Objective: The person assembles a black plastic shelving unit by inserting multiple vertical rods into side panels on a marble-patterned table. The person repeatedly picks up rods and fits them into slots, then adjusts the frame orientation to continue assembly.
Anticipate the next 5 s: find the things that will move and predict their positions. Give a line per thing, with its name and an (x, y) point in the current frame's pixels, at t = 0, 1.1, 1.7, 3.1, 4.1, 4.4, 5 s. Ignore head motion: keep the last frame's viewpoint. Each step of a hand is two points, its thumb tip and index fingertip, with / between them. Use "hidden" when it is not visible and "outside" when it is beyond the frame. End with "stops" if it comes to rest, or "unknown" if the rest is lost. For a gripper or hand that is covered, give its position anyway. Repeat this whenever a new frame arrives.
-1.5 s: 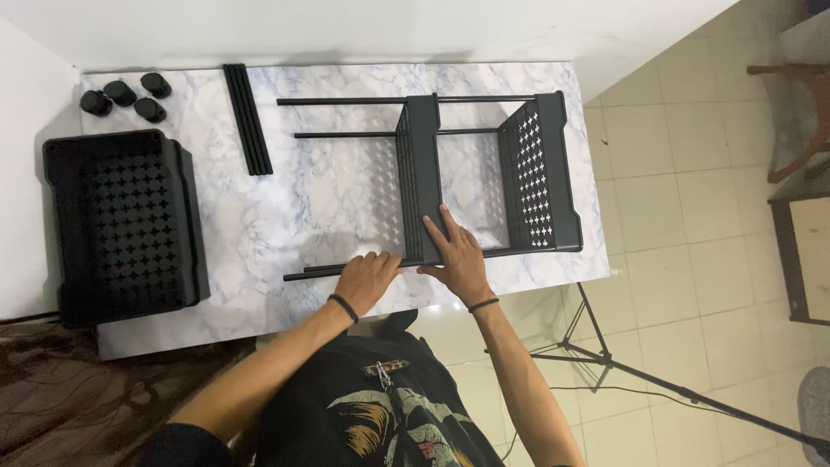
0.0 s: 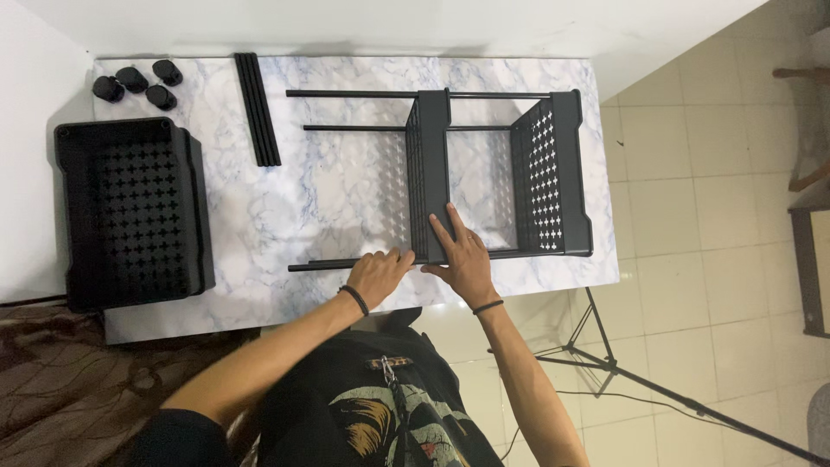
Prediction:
left hand: (408, 269)/(403, 258) (405, 272)/(400, 257) (415, 257)/(389, 266) (418, 253)/(397, 270) (416, 256)/(389, 265) (418, 269)/(401, 270) (413, 251)/(401, 278)

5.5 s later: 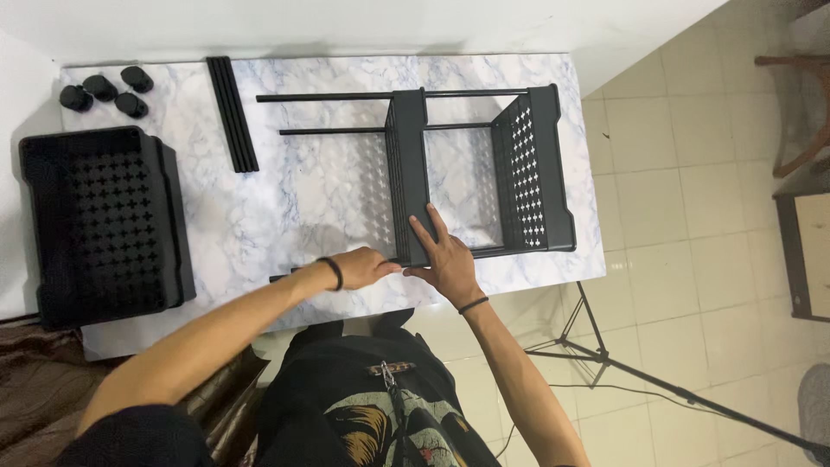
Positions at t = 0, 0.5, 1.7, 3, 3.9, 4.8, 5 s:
left hand: (401, 267)/(374, 276) (399, 265)/(381, 277) (391, 276)/(385, 262) (403, 271)/(383, 266) (393, 271)/(374, 272) (394, 279)/(387, 258) (395, 274)/(379, 269)

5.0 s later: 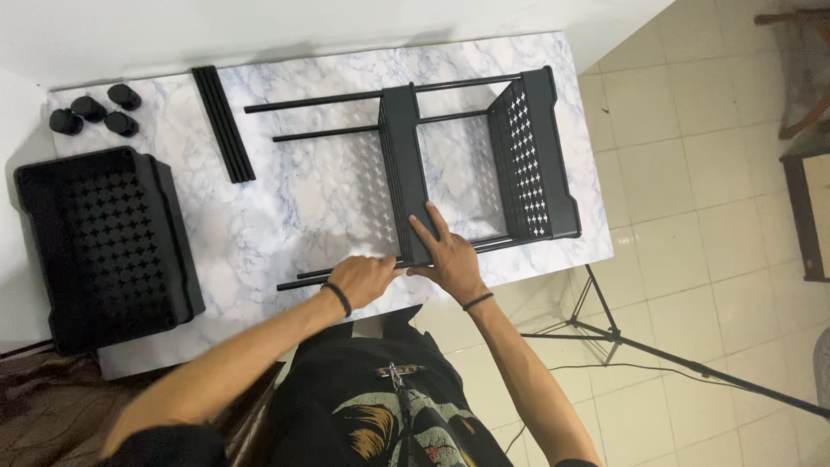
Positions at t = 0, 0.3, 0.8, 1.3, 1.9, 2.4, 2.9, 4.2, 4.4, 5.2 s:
black plastic shelving frame: (442, 171) (439, 170) (442, 170) (444, 173) (445, 173) (447, 171) (460, 166) (470, 159) stops
black rod: (341, 276) (341, 278) (343, 275) (345, 275) (348, 274) (349, 274) (365, 268) (376, 252) stops
left hand: (400, 274)/(384, 271) (404, 266)/(379, 276) (406, 269)/(396, 265) (401, 279)/(394, 261) (414, 263)/(397, 275) (411, 264)/(393, 280) (423, 258)/(412, 266) (340, 280)/(336, 279) (309, 313)/(309, 310) (100, 327)/(91, 323)
right hand: (411, 280)/(411, 217) (412, 279)/(412, 217) (413, 276)/(414, 215) (412, 277)/(413, 215) (413, 278)/(414, 217) (415, 276)/(417, 215) (429, 269)/(431, 209) (429, 255)/(438, 197) (398, 264)/(395, 230) (194, 328)/(190, 298)

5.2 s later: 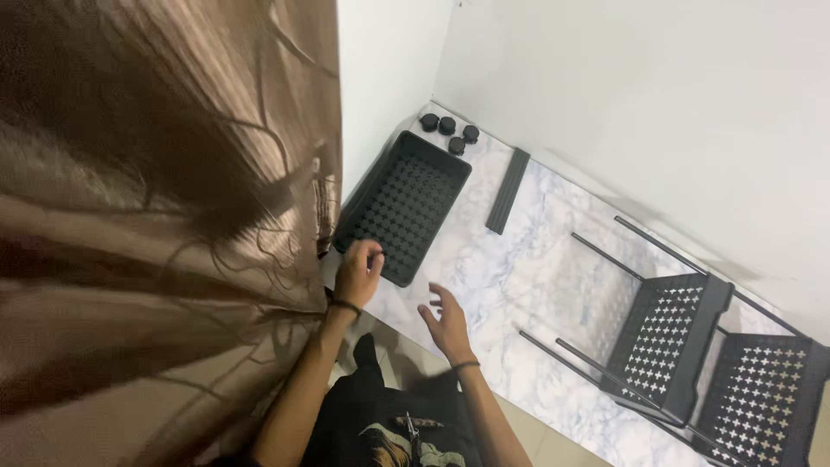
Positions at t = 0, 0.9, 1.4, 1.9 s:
black perforated plastic basket: (403, 208) (402, 206) (413, 204) (446, 230)
left hand: (381, 258)/(377, 250) (358, 223)/(350, 208) (364, 212)/(359, 210) (408, 215)/(412, 220)
right hand: (420, 308)/(432, 285) (418, 254)/(432, 241) (432, 261)/(446, 248) (454, 295)/(471, 284)

